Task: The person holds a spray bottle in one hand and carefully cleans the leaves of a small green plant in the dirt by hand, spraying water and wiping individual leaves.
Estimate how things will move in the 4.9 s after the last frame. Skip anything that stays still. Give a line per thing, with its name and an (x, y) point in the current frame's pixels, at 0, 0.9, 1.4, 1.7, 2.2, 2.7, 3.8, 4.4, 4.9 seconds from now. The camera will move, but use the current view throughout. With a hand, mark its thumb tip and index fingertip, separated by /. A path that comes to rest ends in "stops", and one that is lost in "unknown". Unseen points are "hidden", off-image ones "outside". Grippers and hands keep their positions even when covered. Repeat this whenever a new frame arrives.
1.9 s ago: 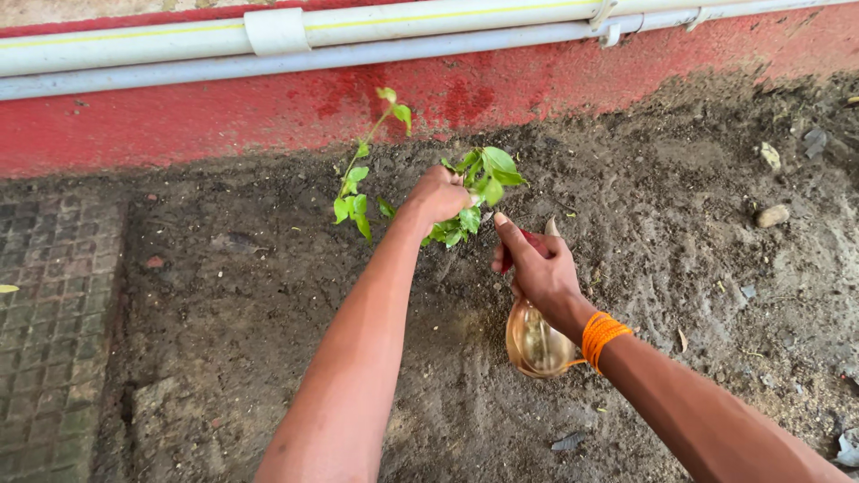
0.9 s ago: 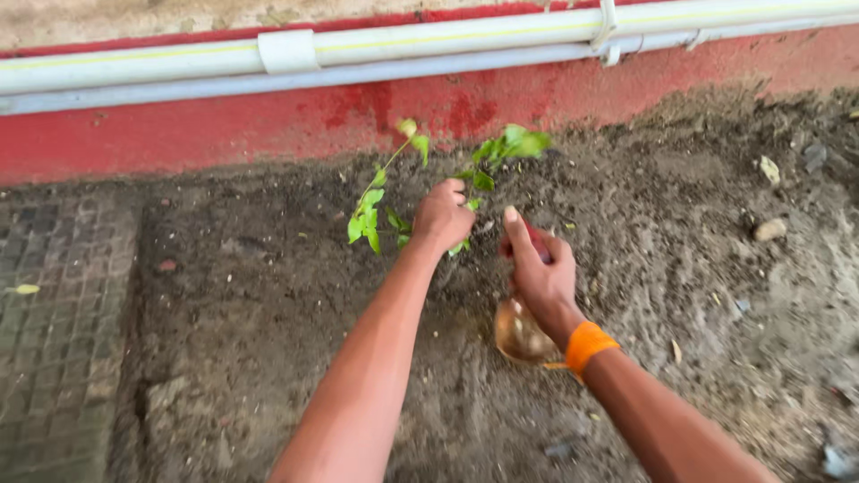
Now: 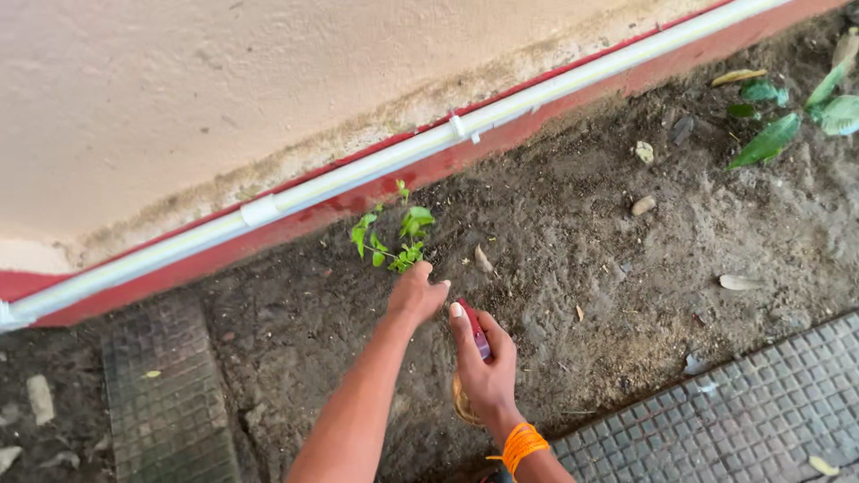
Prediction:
clear amber spray bottle with red trigger head: (472, 369) (479, 357) (458, 345) (439, 373) (432, 368) (428, 368) (447, 377) (471, 371) (437, 356)
left hand: (445, 282)/(424, 265) (411, 325)/(396, 314) (452, 261)/(423, 237) (425, 275)/(410, 267) (417, 288)/(414, 291) (417, 296)/(415, 278) (415, 312)/(415, 311) (459, 289)/(457, 286) (431, 275)/(434, 266)
right hand: (455, 312)/(449, 320) (491, 278)/(474, 300) (471, 286)/(457, 308) (445, 306)/(433, 328) (439, 299)/(427, 318) (436, 298)/(423, 321) (458, 335)/(441, 345) (473, 317)/(459, 335) (456, 304)/(438, 322)

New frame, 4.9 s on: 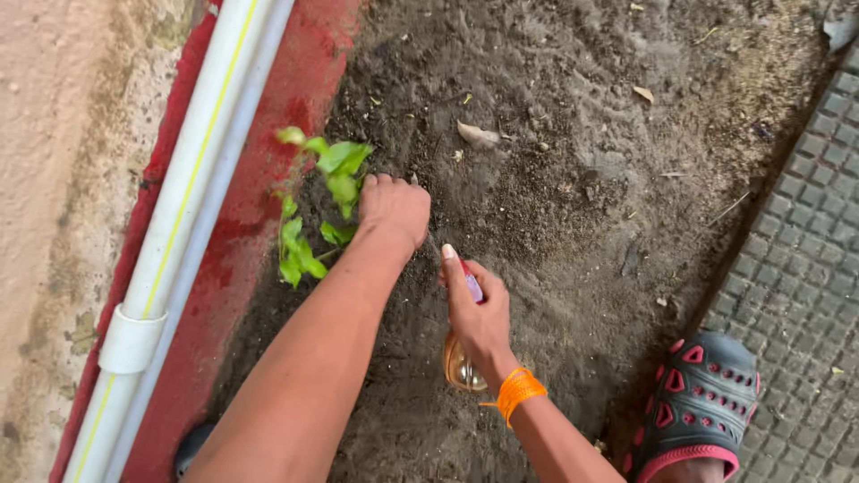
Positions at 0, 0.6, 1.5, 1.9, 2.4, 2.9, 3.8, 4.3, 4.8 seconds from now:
clear amber spray bottle with red trigger head: (466, 338) (465, 316) (468, 309) (471, 306) (467, 305) (471, 314) (472, 321) (462, 320) (466, 357)
wilted yellow-green leaf: hidden hidden hidden (419, 211) (420, 209) (426, 215) (412, 161) (423, 163) (423, 163)
left hand: (407, 223)/(405, 207) (408, 211)/(412, 194) (402, 220)/(414, 208) (405, 223)/(415, 208) (406, 226)/(421, 212) (421, 203)/(414, 224) (419, 171)/(401, 185) (402, 223)/(398, 206) (459, 263)/(453, 257)
right hand: (449, 258)/(442, 291) (433, 235)/(432, 264) (436, 226)/(437, 259) (432, 228)/(436, 262) (429, 230)/(430, 263) (435, 236)/(437, 271) (438, 249)/(438, 278) (431, 239)/(433, 278) (451, 295)/(463, 291)

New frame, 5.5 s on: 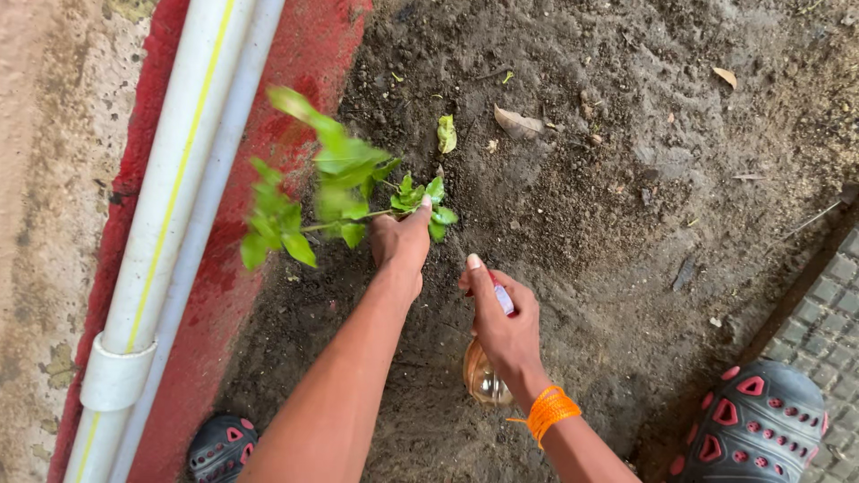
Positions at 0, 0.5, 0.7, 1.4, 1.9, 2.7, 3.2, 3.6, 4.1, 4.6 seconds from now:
clear amber spray bottle with red trigger head: (490, 349) (484, 341) (482, 340) (486, 342) (487, 347) (485, 345) (487, 343) (488, 334) (479, 306) (478, 310)
left hand: (428, 204)/(406, 217) (427, 201)/(410, 218) (427, 200)/(414, 214) (431, 200)/(422, 204) (429, 208)/(413, 214) (431, 203)/(390, 194) (431, 206)/(417, 198) (430, 217)/(419, 211) (425, 202)/(388, 207) (425, 211)/(406, 199)
right hand: (474, 263)/(462, 292) (459, 245)/(451, 278) (459, 245)/(452, 282) (462, 248)/(455, 284) (456, 247)/(454, 289) (457, 254)/(450, 286) (449, 252)/(449, 291) (458, 244)/(453, 280) (448, 270)/(454, 268) (446, 284)/(454, 277)

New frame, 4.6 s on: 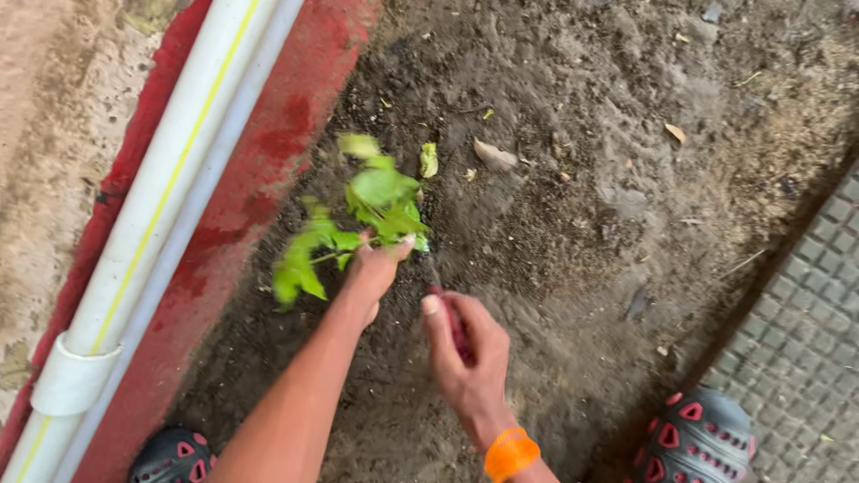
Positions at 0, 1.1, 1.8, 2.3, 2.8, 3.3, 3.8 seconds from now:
clear amber spray bottle with red trigger head: (460, 341) (465, 362) (451, 348) (451, 351) (450, 351) (449, 346) (454, 342)
left hand: (407, 246)/(388, 233) (413, 240)/(389, 227) (406, 260)/(381, 240) (404, 264)/(391, 241) (392, 245)/(393, 238) (402, 247)/(391, 236) (413, 256)/(412, 253)
right hand: (432, 315)/(438, 309) (460, 301)/(440, 302) (422, 272)/(429, 296) (420, 271)/(431, 289) (412, 274)/(429, 288) (416, 276)/(429, 302) (419, 283)/(430, 303)

